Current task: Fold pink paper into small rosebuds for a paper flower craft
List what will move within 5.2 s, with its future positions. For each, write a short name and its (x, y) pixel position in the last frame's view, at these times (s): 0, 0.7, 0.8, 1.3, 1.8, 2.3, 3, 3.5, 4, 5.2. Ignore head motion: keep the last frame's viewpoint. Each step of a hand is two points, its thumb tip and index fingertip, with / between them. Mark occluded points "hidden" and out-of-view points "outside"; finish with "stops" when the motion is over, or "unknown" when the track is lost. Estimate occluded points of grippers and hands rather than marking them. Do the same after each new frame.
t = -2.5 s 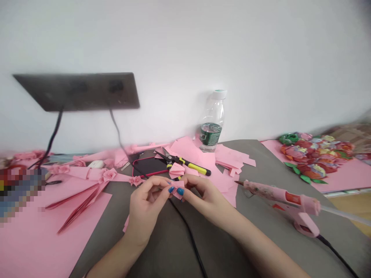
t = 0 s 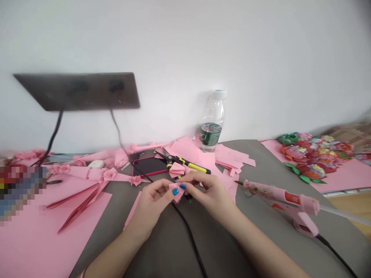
left hand: (179, 187)/(178, 193) (174, 182)/(179, 183) (175, 182)/(180, 184) (180, 184)/(186, 194) (178, 184)/(184, 185) (177, 186)/(184, 184) (180, 188)/(180, 172) (179, 188)/(180, 175) (177, 185)/(174, 189) (178, 187)/(177, 186)
right hand: (180, 182)/(178, 186) (179, 186)/(179, 193) (178, 189)/(179, 195) (177, 195)/(178, 201) (178, 189)/(180, 197) (181, 187)/(184, 192) (178, 185)/(181, 192) (179, 184)/(181, 191) (184, 183)/(179, 186) (185, 183)/(178, 183)

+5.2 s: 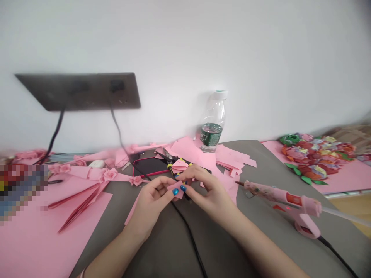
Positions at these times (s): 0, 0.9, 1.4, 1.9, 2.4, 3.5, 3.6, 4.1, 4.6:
left hand: (179, 187)/(177, 186) (176, 183)/(177, 180) (174, 181)/(170, 168) (173, 182)/(167, 166) (173, 179)/(170, 172) (178, 187)/(173, 180) (179, 187)/(173, 181) (178, 187)/(173, 183) (178, 185)/(176, 185)
right hand: (185, 183)/(178, 184) (182, 183)/(176, 184) (182, 183)/(176, 186) (181, 184)/(179, 192) (182, 185)/(181, 192) (182, 183)/(183, 192) (182, 183)/(184, 193) (179, 188)/(184, 194) (181, 190)/(182, 198)

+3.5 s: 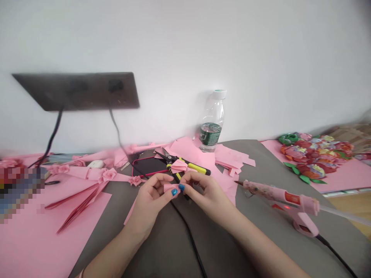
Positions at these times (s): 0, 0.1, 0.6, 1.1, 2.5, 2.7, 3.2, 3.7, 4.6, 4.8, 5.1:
left hand: (177, 187)/(172, 180) (178, 187)/(173, 181) (178, 187)/(172, 182) (177, 185)/(175, 185) (179, 188)/(176, 183) (179, 187)/(173, 183) (177, 185)/(178, 177) (174, 184)/(174, 172) (177, 185)/(181, 176) (173, 184)/(177, 177) (176, 183)/(180, 182)
right hand: (181, 183)/(183, 191) (181, 183)/(184, 192) (179, 187)/(183, 194) (180, 189)/(181, 198) (182, 183)/(184, 193) (179, 187)/(183, 194) (185, 182)/(183, 188) (179, 184)/(172, 183) (182, 184)/(176, 192) stops

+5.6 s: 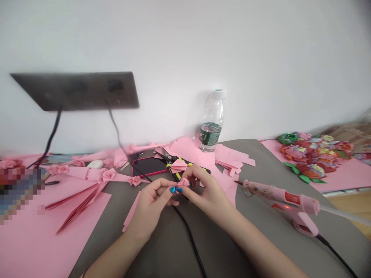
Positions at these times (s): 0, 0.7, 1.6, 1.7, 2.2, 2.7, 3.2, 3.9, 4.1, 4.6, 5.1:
small folded pink paper piece: (180, 185) (179, 183) (176, 185) (176, 184) (176, 187) (174, 187) (176, 189) (176, 194) (177, 192) (177, 188) (176, 188)
left hand: (177, 185)/(179, 186) (175, 185)/(172, 180) (177, 185)/(177, 191) (174, 183)/(175, 186) (177, 185)/(172, 192) (178, 187)/(179, 186) (179, 185)/(183, 183) (179, 187)/(182, 193) (179, 186)/(182, 187) (178, 187)/(179, 189) (178, 187)/(178, 191)
right hand: (181, 185)/(185, 186) (180, 181)/(186, 192) (180, 181)/(183, 190) (179, 183)/(183, 192) (185, 182)/(184, 187) (184, 183)/(180, 187) (184, 185)/(181, 189) (183, 190)/(180, 199) (186, 183)/(182, 187) (180, 184)/(184, 191) (181, 181)/(182, 191)

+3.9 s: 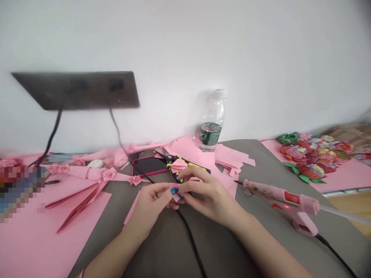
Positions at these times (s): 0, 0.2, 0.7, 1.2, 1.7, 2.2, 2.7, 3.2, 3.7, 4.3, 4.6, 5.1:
small folded pink paper piece: (176, 193) (177, 191) (177, 188) (176, 188) (176, 189) (178, 191) (177, 184) (175, 182) stops
left hand: (179, 187)/(182, 192) (179, 186)/(182, 187) (178, 186)/(179, 189) (178, 186)/(178, 190) (180, 187)/(179, 190) (179, 194)/(178, 197) (172, 181)/(168, 181) (176, 187)/(172, 175) (176, 187)/(172, 175) (173, 187)/(163, 181) (174, 187)/(170, 185) (170, 181)/(166, 179)
right hand: (183, 190)/(180, 198) (186, 182)/(182, 187) (180, 184)/(184, 190) (181, 180)/(182, 190) (183, 188)/(181, 193) (182, 186)/(181, 196) (183, 182)/(188, 188) (179, 189)/(177, 178) (179, 185)/(175, 177) (175, 191)/(174, 168) (177, 191)/(180, 185) (179, 181)/(178, 184)

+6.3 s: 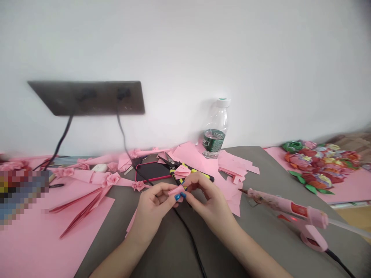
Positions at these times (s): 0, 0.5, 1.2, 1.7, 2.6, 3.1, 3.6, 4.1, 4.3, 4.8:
left hand: (180, 193)/(181, 189) (180, 192)/(179, 189) (177, 188)/(178, 185) (176, 187)/(177, 190) (177, 188)/(177, 195) (178, 189)/(176, 197) (180, 193)/(177, 186) (183, 195)/(182, 195) (184, 198)/(186, 197) (185, 202)/(188, 196)
right hand: (186, 190)/(185, 190) (188, 191)/(187, 199) (184, 191)/(181, 199) (186, 189)/(186, 196) (182, 194)/(185, 201) (181, 193)/(183, 202) (185, 191)/(188, 201) (183, 191)/(182, 195) (183, 191)/(179, 197) (181, 195)/(179, 199)

